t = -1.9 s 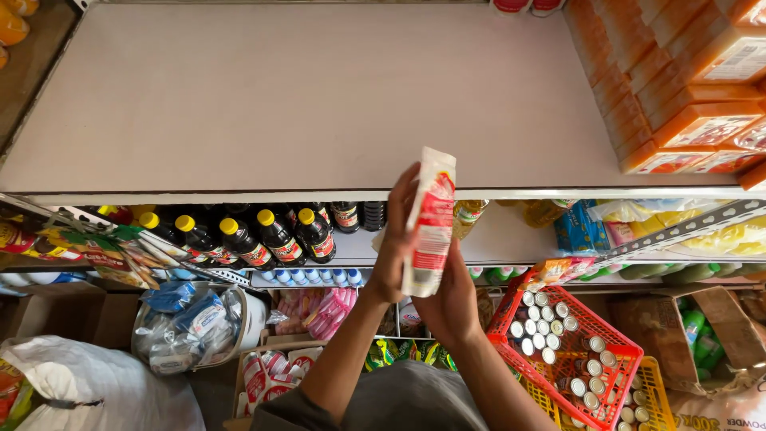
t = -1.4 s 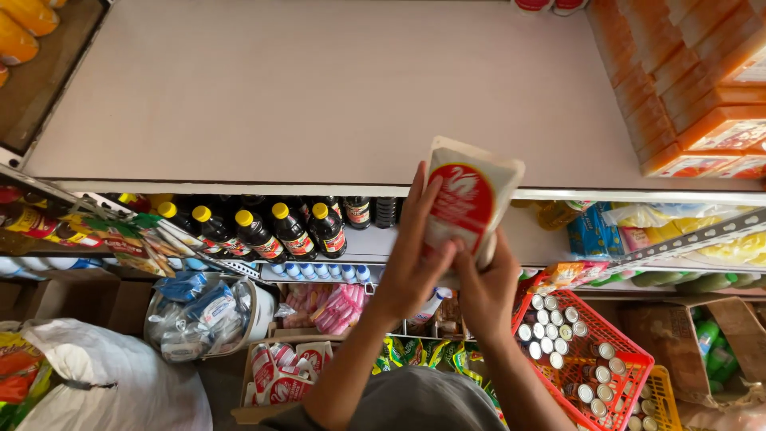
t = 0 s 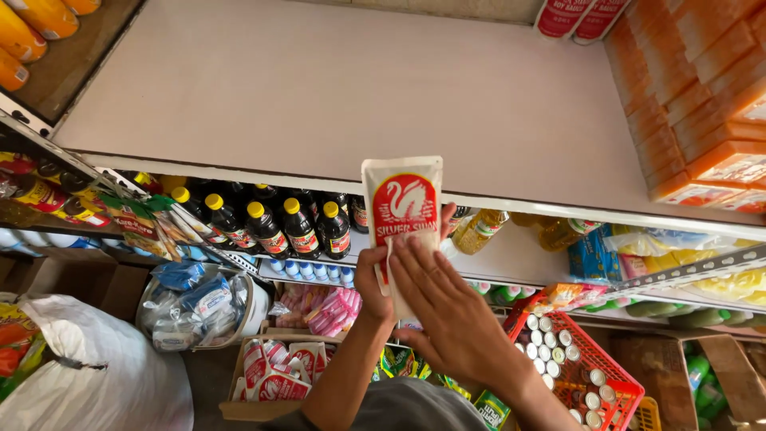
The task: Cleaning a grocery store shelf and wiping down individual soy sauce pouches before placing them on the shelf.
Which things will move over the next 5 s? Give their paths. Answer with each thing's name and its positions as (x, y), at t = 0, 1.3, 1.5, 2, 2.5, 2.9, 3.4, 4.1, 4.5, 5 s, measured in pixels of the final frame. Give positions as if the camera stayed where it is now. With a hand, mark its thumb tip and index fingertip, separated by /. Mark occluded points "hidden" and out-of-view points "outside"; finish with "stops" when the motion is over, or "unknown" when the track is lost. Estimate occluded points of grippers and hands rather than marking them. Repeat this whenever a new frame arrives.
red and white soy sauce pouch: (403, 227) (523, 1) (524, 15) (529, 3) outside (525, 17) stops
red and white soy sauce pouch: hidden hidden hidden hidden hidden hidden hidden (262, 351) (250, 352) (261, 250)
white wiping cloth: (409, 278) (605, 137) (573, 139) (584, 138) (585, 135) (585, 140) (427, 262) (383, 321) (336, 305) (343, 262)
left hand: (389, 251)/(417, 205) (531, 14)/outside (530, 17)/outside (521, 52)/(510, 6) (523, 33)/(503, 2) (479, 86)/(469, 53) (316, 334)/(313, 325) (269, 372)/(264, 357) (246, 354)/(255, 344) (258, 219)/(239, 190)
right hand: (393, 325)/(393, 248) (602, 148)/(596, 126) (587, 147)/(572, 123) (603, 144)/(580, 126) (602, 152)/(588, 123) (595, 152)/(590, 122) (442, 256)/(439, 261) (387, 313)/(390, 313) (341, 298)/(346, 294) (319, 281)/(321, 264)

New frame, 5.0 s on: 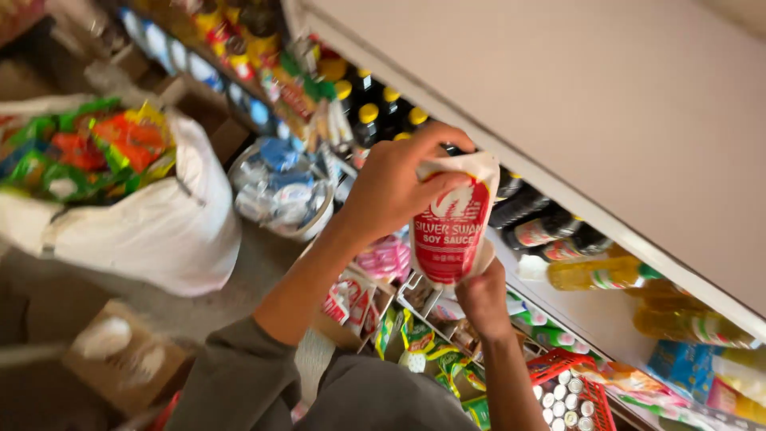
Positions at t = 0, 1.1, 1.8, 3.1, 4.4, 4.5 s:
red and white soy sauce pouch: (454, 220) (621, 301) (657, 298) (647, 288) (608, 266) (602, 261)
white wiping cloth: (482, 256) outside (677, 344) (644, 329) (588, 345) (619, 367)
left hand: (468, 188)/(468, 149) (635, 288)/(645, 264) (651, 268)/(688, 279) (644, 255)/(679, 274) (607, 232)/(642, 236) (622, 257)/(629, 230)
right hand: (451, 261)/(457, 245) (679, 327)/outside (601, 374)/(671, 308) (596, 350)/(636, 298) (593, 374)/(572, 329) (624, 397)/(618, 349)

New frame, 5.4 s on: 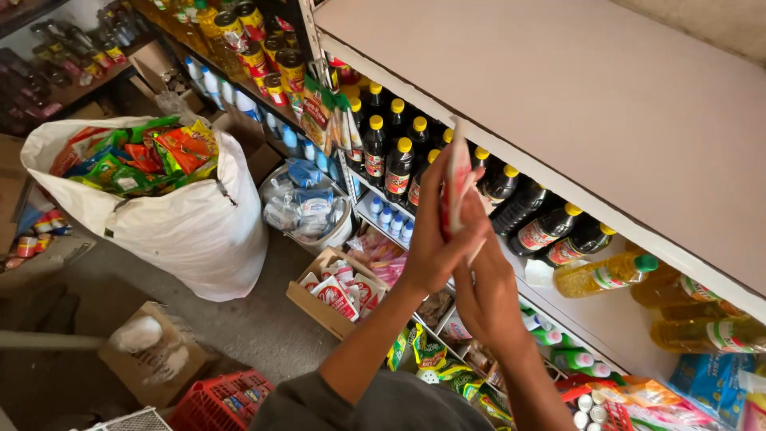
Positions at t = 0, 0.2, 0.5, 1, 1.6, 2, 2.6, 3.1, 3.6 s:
red and white soy sauce pouch: (456, 189) (448, 195) (474, 189) (534, 203) (593, 211) (645, 205) outside outside outside
white wiping cloth: (475, 245) (447, 243) (466, 231) (567, 237) (586, 267) (636, 238) outside outside outside
left hand: (479, 218)/(451, 149) (429, 200)/(461, 168) (435, 181)/(502, 175) (512, 202)/(547, 195) (556, 193)/(623, 203) (602, 182)/(667, 207) outside outside (746, 72)/(753, 33)
right hand: (463, 256)/(454, 223) (435, 282)/(437, 222) (438, 278)/(449, 210) (517, 271)/(553, 208) (545, 292)/(590, 239) (594, 261)/(635, 211) outside outside outside

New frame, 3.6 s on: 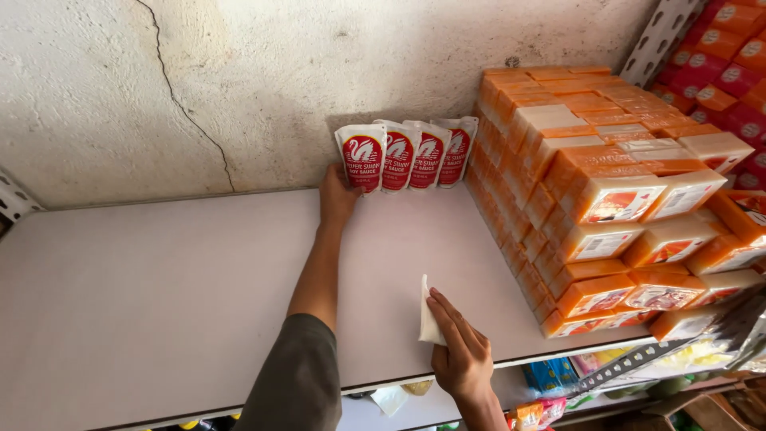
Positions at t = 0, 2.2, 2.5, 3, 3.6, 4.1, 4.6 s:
white wiping cloth: (429, 314) hidden outside outside outside outside outside
left hand: (366, 190)/(348, 169) outside outside outside outside outside/(344, 413) outside/(327, 401)

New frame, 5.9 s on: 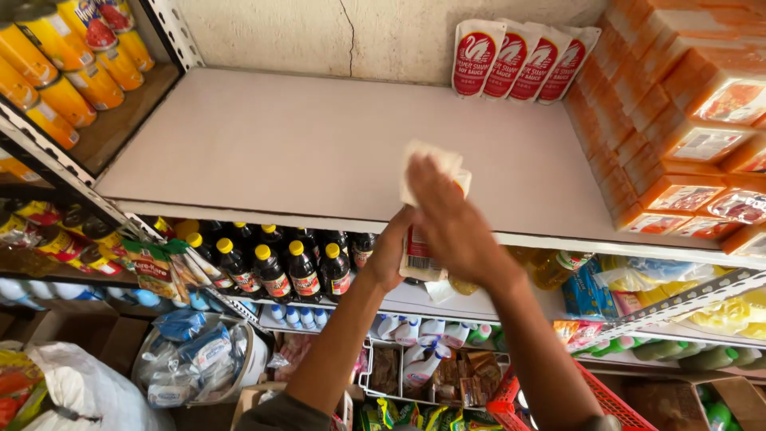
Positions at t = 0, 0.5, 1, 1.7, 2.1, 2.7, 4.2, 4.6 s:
red and white soy sauce pouch: (427, 233) (422, 212) (407, 195) (465, 212) (483, 206) (511, 227) (505, 254) (589, 287)
white wiping cloth: (433, 171) (418, 172) (434, 224) (492, 216) (533, 269) (533, 267) (555, 224) (654, 278)
left hand: (413, 200)/(443, 197) (381, 181)/(433, 180) (406, 178)/(420, 166) (463, 202)/(475, 190) (467, 192)/(489, 181) (535, 249)/(494, 192) (489, 226)/(522, 230) (578, 253)/(618, 270)
right hand: (411, 218)/(414, 165) (399, 220)/(398, 172) (423, 278)/(420, 222) (461, 272)/(467, 223) (537, 274)/(525, 256) (500, 270)/(506, 268) (523, 282)/(539, 226) (595, 334)/(635, 274)

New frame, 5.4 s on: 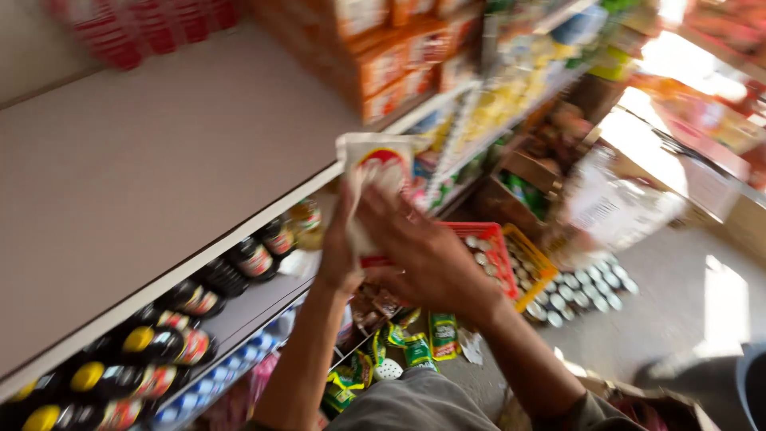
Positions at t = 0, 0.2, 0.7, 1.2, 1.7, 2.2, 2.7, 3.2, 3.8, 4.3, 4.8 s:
red and white soy sauce pouch: (378, 198) (332, 206) (135, 115) (97, 95) (65, 74) (62, 43) hidden hidden hidden hidden hidden
white wiping cloth: (381, 198) (312, 161) (254, 137) (253, 141) (250, 139) (247, 139) (272, 136) (233, 249) (229, 343) (235, 358) (177, 343)
left hand: (337, 182)/(382, 179) (295, 184)/(334, 173) (115, 102)/(107, 85) (77, 87)/(58, 67) (110, 104)/(58, 91) (107, 77)/(49, 62) (82, 159)/(52, 141) outside outside outside outside
right hand: (360, 278)/(355, 211) (311, 245)/(297, 176) (277, 144)/(252, 137) (273, 143)/(254, 138) (280, 141)/(250, 131) (278, 138)/(249, 131) (288, 139)/(268, 129) (245, 249)/(238, 239) (233, 344)/(221, 322) (241, 354)/(235, 349) (200, 342)/(202, 343)

